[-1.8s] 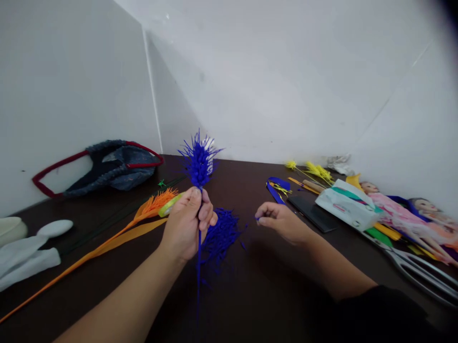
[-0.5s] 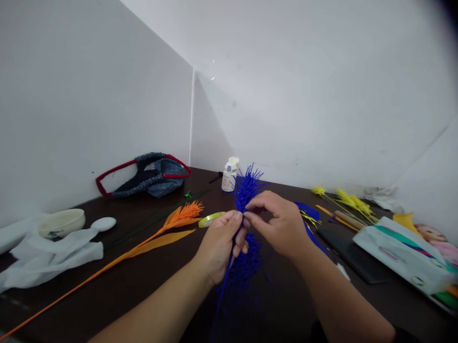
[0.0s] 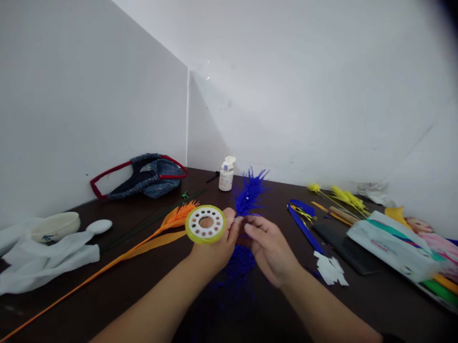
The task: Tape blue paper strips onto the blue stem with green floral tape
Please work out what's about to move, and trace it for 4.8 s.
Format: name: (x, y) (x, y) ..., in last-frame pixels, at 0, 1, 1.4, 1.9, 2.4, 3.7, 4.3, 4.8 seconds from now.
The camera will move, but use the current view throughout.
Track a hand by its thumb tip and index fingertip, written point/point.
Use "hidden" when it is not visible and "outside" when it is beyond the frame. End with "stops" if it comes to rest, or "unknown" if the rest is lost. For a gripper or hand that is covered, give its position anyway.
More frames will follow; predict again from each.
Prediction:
blue paper wheat stem: (240, 214) (257, 228) (261, 228) (258, 227) (241, 211) (230, 207) (236, 208) (242, 214)
yellow-green tape roll with white core: (206, 224) (266, 268) (269, 267) (276, 274) (267, 264) (210, 242) (213, 247) (216, 258)
small blue paper strip: hidden hidden hidden hidden hidden hidden (263, 265) (267, 219)
left hand: (238, 219)/(236, 227) (257, 223)/(256, 247) (264, 230)/(259, 243) (260, 229)/(254, 239) (244, 214)/(241, 224) (232, 207)/(232, 212) (239, 211)/(241, 217) (245, 215)/(246, 224)
right hand: (248, 225)/(244, 220) (256, 232)/(259, 235) (261, 230)/(268, 242) (260, 232)/(262, 236) (261, 244)/(257, 233) unknown

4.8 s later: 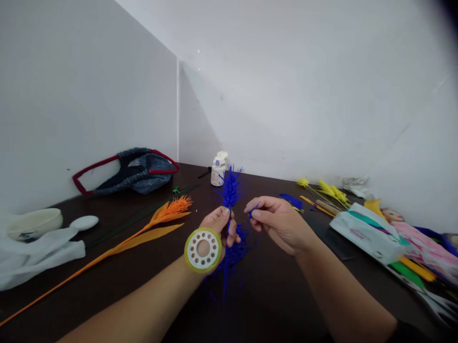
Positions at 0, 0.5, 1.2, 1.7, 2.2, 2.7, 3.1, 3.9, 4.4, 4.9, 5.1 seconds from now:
blue paper wheat stem: (229, 208) (229, 206) (229, 207) (229, 207) (235, 216) (240, 223) (238, 221) (243, 223) (234, 216) (223, 203) (218, 200)
yellow-green tape roll with white core: (203, 250) (204, 253) (204, 254) (206, 259) (235, 254) (239, 253) (260, 267) (265, 271) (275, 272) (239, 257) (198, 261)
small blue paper strip: (252, 212) (233, 204) (232, 205) (232, 205) hidden hidden hidden hidden hidden hidden hidden
left hand: (232, 209)/(233, 217) (231, 209)/(232, 218) (232, 210)/(230, 221) (234, 210)/(233, 220) (233, 219)/(230, 230) (237, 225)/(232, 234) (237, 221)/(232, 233) (243, 223)/(237, 233) (236, 217)/(233, 228) (224, 205)/(225, 215) (221, 200)/(220, 209)
right hand: (250, 215)/(247, 212) (238, 206)/(234, 204) (236, 208)/(235, 206) (234, 208)/(235, 204) (237, 227)/(237, 223) (241, 229)/(242, 230) (241, 225)/(245, 231) (245, 225)/(251, 235) (248, 233)/(257, 242) (242, 239)/(243, 223) (204, 256)/(212, 241)

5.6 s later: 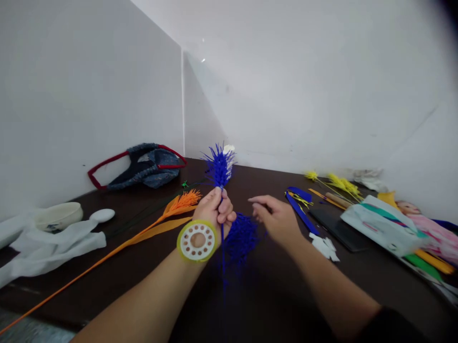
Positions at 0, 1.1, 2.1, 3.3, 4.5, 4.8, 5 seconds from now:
blue paper wheat stem: (221, 188) (228, 191) (232, 193) (252, 211) (255, 211) (255, 212) (246, 205)
yellow-green tape roll with white core: (198, 242) (202, 246) (207, 250) (253, 239) (261, 253) (263, 255) (271, 263)
small blue paper strip: hidden (267, 192) (236, 194) hidden hidden hidden hidden
left hand: (221, 187)/(225, 195) (228, 193)/(233, 200) (235, 194)/(240, 204) (251, 212)/(244, 224) (257, 211)/(254, 231) (255, 211)/(253, 231) (248, 205)/(249, 221)
right hand: (254, 214)/(244, 213) (266, 195)/(267, 195) (243, 197)/(237, 198) (254, 217)/(256, 222) (256, 214)/(261, 218) (258, 214)/(261, 218) (251, 227)/(253, 221)

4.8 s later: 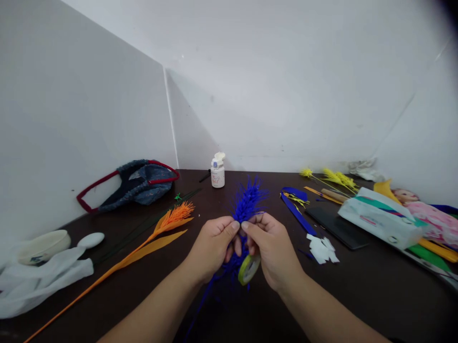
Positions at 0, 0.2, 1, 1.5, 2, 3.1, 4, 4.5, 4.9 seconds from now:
blue paper wheat stem: (240, 221) (230, 215) (209, 204) (199, 199) (205, 201) (208, 203) (217, 204) (216, 206) (225, 213)
yellow-green tape roll with white core: (249, 268) (256, 276) (182, 271) (175, 251) (180, 253) (182, 258) (188, 261) (188, 262) (228, 262)
small blue paper strip: hidden hidden hidden hidden (251, 235) (233, 213) (219, 203) (219, 204) hidden
left hand: (239, 220)/(239, 241) (231, 215)/(234, 232) (210, 201)/(215, 217) (198, 196)/(204, 207) (207, 199)/(211, 209) (210, 202)/(214, 211) (218, 205)/(225, 217) (220, 205)/(224, 217) (225, 214)/(222, 232)
right hand: (242, 223)/(247, 227) (234, 238)/(237, 232) (188, 277)/(184, 256) (260, 239)/(252, 241) (255, 238)/(250, 236) (233, 217)/(233, 207) (226, 203)/(222, 204) (226, 203)/(221, 204) (228, 217)/(228, 221)

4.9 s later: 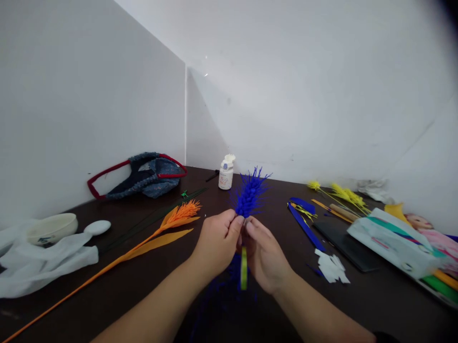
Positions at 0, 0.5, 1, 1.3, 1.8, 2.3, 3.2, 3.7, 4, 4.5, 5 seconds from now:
blue paper wheat stem: (242, 216) (250, 225) (245, 219) (246, 220) (245, 220) (249, 222) (249, 220) (246, 217) (238, 209) (227, 204) (227, 204)
yellow-green tape roll with white core: (244, 268) (267, 277) (281, 272) (284, 273) hidden hidden hidden (282, 253) (286, 254) (195, 256) (194, 252)
left hand: (243, 217)/(237, 236) (250, 224)/(244, 243) (246, 220)/(242, 237) (247, 221)/(243, 238) (247, 217)/(245, 233) (247, 217)/(249, 238) (249, 218)/(248, 241) (246, 216)/(245, 236) (238, 209)/(237, 225) (228, 206)/(231, 218) (228, 205)/(231, 215)
right hand: (246, 222)/(245, 225) (255, 230)/(258, 240) (255, 240)/(255, 235) (260, 238)/(256, 231) (263, 242)/(250, 225) (261, 248)/(249, 227) (263, 241)/(256, 227) (262, 256)/(262, 233) (276, 250)/(266, 249) (213, 284)/(200, 280) (265, 258)/(260, 256)

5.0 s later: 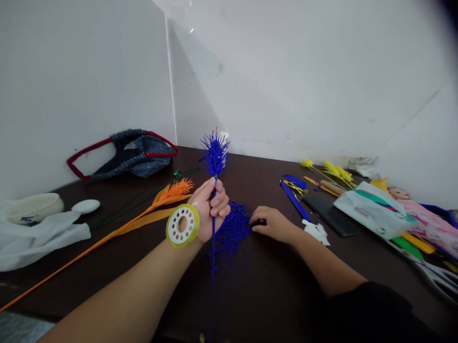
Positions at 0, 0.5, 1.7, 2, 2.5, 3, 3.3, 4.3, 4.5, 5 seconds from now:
blue paper wheat stem: (215, 178) (219, 181) (223, 181) (222, 183) (224, 183) (223, 182) (226, 184) (231, 186) (232, 187) (234, 193)
yellow-green tape roll with white core: (182, 225) (186, 227) (187, 228) (187, 229) (187, 231) (185, 232) (187, 233) (190, 238) (194, 239) (234, 229)
small blue paper strip: hidden hidden (265, 215) (267, 210) (258, 205) (245, 179) (236, 181) (234, 184) (234, 184) hidden
left hand: (217, 179)/(220, 189) (221, 181)/(224, 192) (224, 183)/(227, 193) (225, 185)/(227, 195) (225, 184)/(229, 196) (224, 184)/(229, 195) (227, 185)/(231, 197) (232, 186)/(237, 201) (234, 188)/(236, 203) (236, 196)/(229, 215)
right hand: (255, 229)/(250, 227) (260, 224)/(254, 224) (266, 218)/(262, 217) (265, 208)/(259, 203) (260, 200)/(261, 198) (246, 178)/(244, 178) (244, 185)/(235, 182) (241, 186)/(232, 188) (240, 185)/(232, 187) (250, 198)/(241, 200)

